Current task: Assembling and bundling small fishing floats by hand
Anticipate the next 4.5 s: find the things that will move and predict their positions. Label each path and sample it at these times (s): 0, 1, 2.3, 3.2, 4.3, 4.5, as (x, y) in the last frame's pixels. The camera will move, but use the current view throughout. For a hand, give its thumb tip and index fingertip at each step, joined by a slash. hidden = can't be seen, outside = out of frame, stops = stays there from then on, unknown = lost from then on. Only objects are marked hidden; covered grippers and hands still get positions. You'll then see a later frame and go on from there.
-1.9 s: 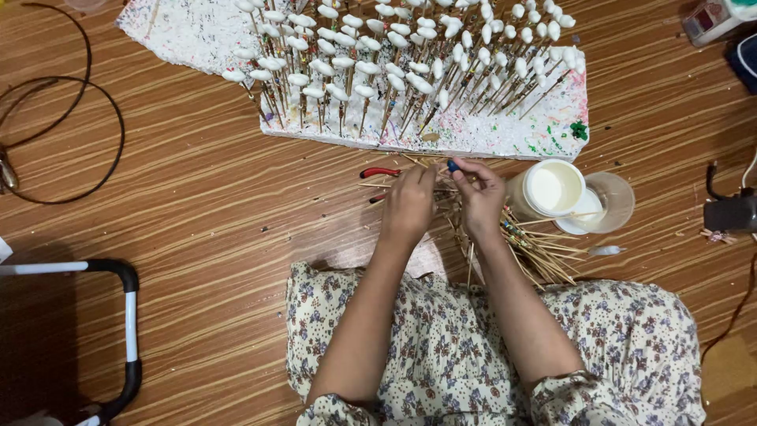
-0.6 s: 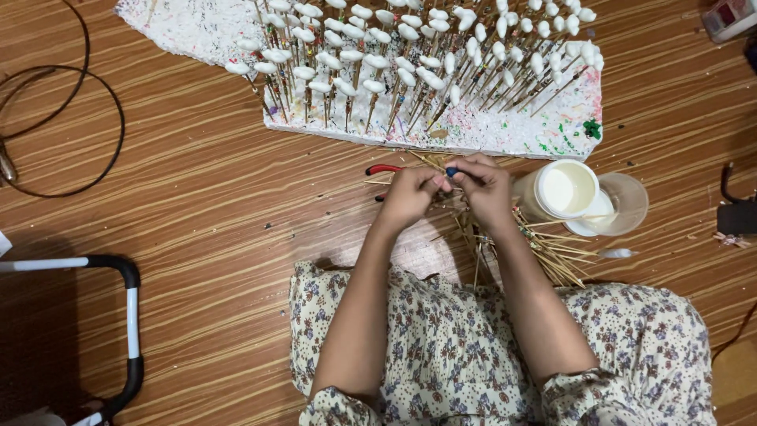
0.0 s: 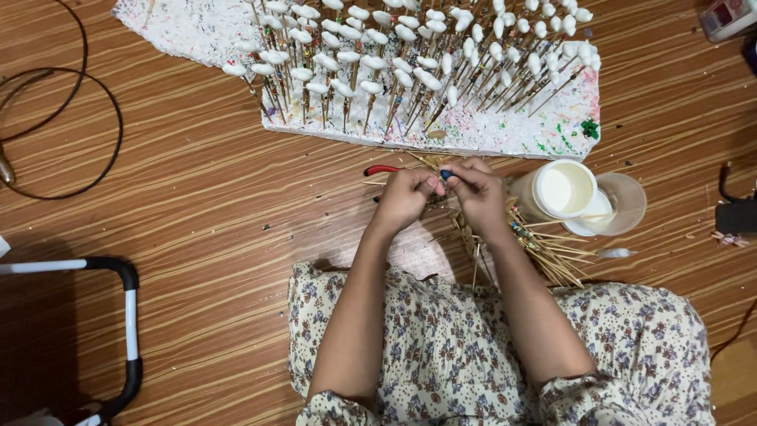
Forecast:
red-handled cutting pliers: (382, 176) (382, 176) (382, 176) (395, 171) (440, 202) (441, 201)
small blue tool: (446, 174) (449, 179) (430, 189) (470, 204) stops
thin bamboo stick: hidden hidden (436, 215) hidden (462, 191) (465, 190)
left hand: (435, 181)/(441, 197) (439, 181)/(445, 202) (433, 180)/(433, 171) (401, 182)/(391, 182) (444, 208)/(430, 222) (450, 211)/(434, 227)
right hand: (446, 177)/(447, 166) (448, 179)/(445, 169) (436, 190)/(431, 193) (455, 200)/(450, 201) (475, 205)/(465, 198) (475, 206)/(464, 198)

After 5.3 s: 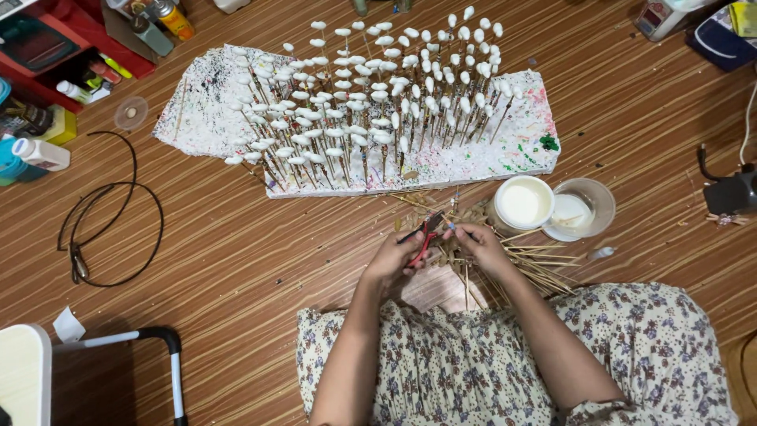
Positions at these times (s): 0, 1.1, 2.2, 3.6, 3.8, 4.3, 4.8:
red-handled cutting pliers: (423, 237) (396, 224) stops
small blue tool: (452, 226) (425, 236) (430, 239) hidden hidden hidden (435, 244)
thin bamboo stick: (461, 231) (418, 268) (425, 267) hidden (427, 264) stops
left hand: (420, 230)/(420, 243) (416, 228)/(423, 228) (432, 239)/(433, 241) (434, 222)/(435, 229) (377, 210)/(385, 215) (435, 233)/(436, 228) (384, 214)/(392, 209)
right hand: (456, 225)/(444, 221) (433, 244)/(430, 259) (438, 246)/(437, 256) (442, 244)/(441, 255) (439, 275)/(430, 286) (444, 239)/(430, 254) (440, 246)/(437, 239)

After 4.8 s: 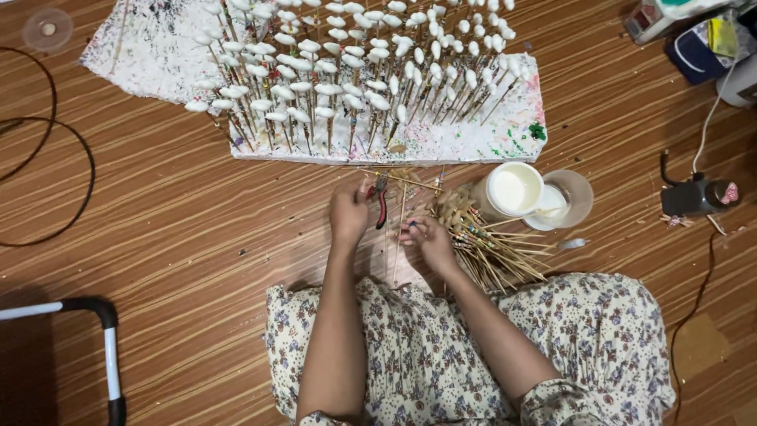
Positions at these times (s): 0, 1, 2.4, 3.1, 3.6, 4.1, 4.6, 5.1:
small blue tool: (413, 225) (389, 214) stops
left hand: (363, 189)/(371, 184) (358, 190)/(361, 182) (401, 223)/(401, 220) (401, 225)/(408, 221) (404, 219)/(401, 218) (411, 224)/(418, 222) (417, 227)/(415, 214) (393, 212)/(396, 206)
right hand: (414, 227)/(411, 219) (393, 161)/(390, 152) (419, 219)/(417, 206) (420, 219)/(413, 207) (429, 210)/(420, 198) (429, 204)/(418, 189) (425, 212)/(427, 206) (470, 225)/(467, 222)

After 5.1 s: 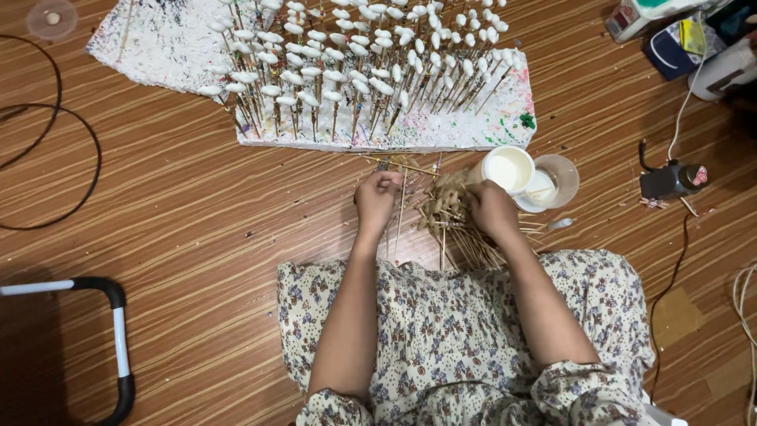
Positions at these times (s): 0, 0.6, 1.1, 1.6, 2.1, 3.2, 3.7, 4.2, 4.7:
small blue tool: hidden (392, 190) (392, 190) (396, 187) (415, 183) (429, 158) (418, 166) (401, 172) (381, 171)
left hand: (396, 182)/(400, 177) (387, 177)/(389, 170) (366, 176)/(368, 170) (374, 188)/(378, 189) (381, 203)/(386, 205) (418, 185)/(413, 181) (408, 183)/(423, 190) (378, 182)/(381, 185) (367, 170)/(368, 177)
right hand: (468, 196)/(465, 194) (462, 197)/(464, 194) (401, 185)/(399, 182) (400, 193)/(397, 186) (415, 192)/(413, 179) (431, 169)/(435, 153) (423, 176)/(421, 167) (398, 183)/(402, 178) (392, 178)/(392, 173)

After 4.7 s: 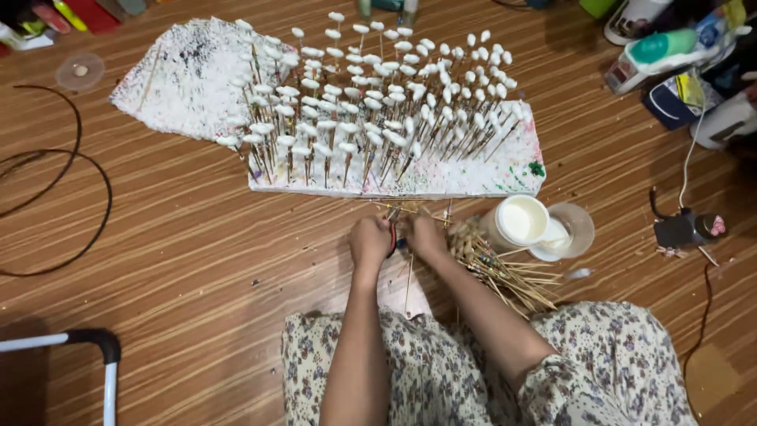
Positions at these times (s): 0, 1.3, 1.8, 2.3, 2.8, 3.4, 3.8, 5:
red-handled cutting pliers: (392, 231) (392, 231) (396, 217) (400, 203) (387, 220) (390, 214) (387, 195) (387, 195)
left hand: (385, 225)/(386, 231) (380, 203)/(379, 200) (379, 203)/(377, 204) (374, 208)/(375, 208) (377, 208)/(378, 208) (378, 210)/(378, 211) (391, 213)/(391, 214) (410, 213)/(404, 214)
right hand: (408, 231)/(408, 226) (406, 204)/(412, 212) (392, 220)/(388, 213) (402, 213)/(405, 208) (391, 220)/(392, 217) (398, 212)/(401, 209) (403, 205)/(406, 196) (418, 210)/(422, 199)

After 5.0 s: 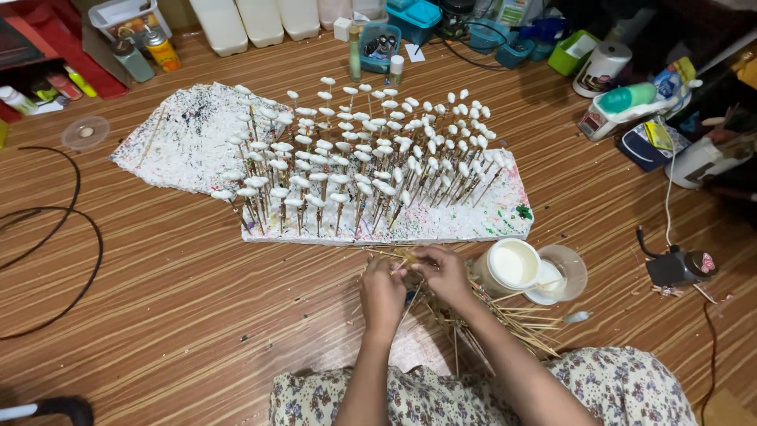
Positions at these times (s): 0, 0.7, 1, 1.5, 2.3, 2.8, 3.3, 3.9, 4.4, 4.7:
left hand: (403, 272)/(397, 273) (379, 275)/(377, 278) (380, 270)/(377, 273) (390, 267)/(388, 271) (402, 272)/(403, 275) (407, 279)/(409, 281) (404, 277)/(412, 278) (385, 266)/(386, 270) (385, 267)/(387, 270) (403, 266)/(401, 266)
right hand: (411, 268)/(415, 257) (400, 272)/(403, 265) (400, 259)/(401, 256) (398, 260)/(396, 247) (409, 261)/(409, 249) (413, 268)/(411, 259) (415, 269)/(413, 261) (409, 270)/(406, 264) (405, 261)/(405, 254) (419, 253)/(413, 244)

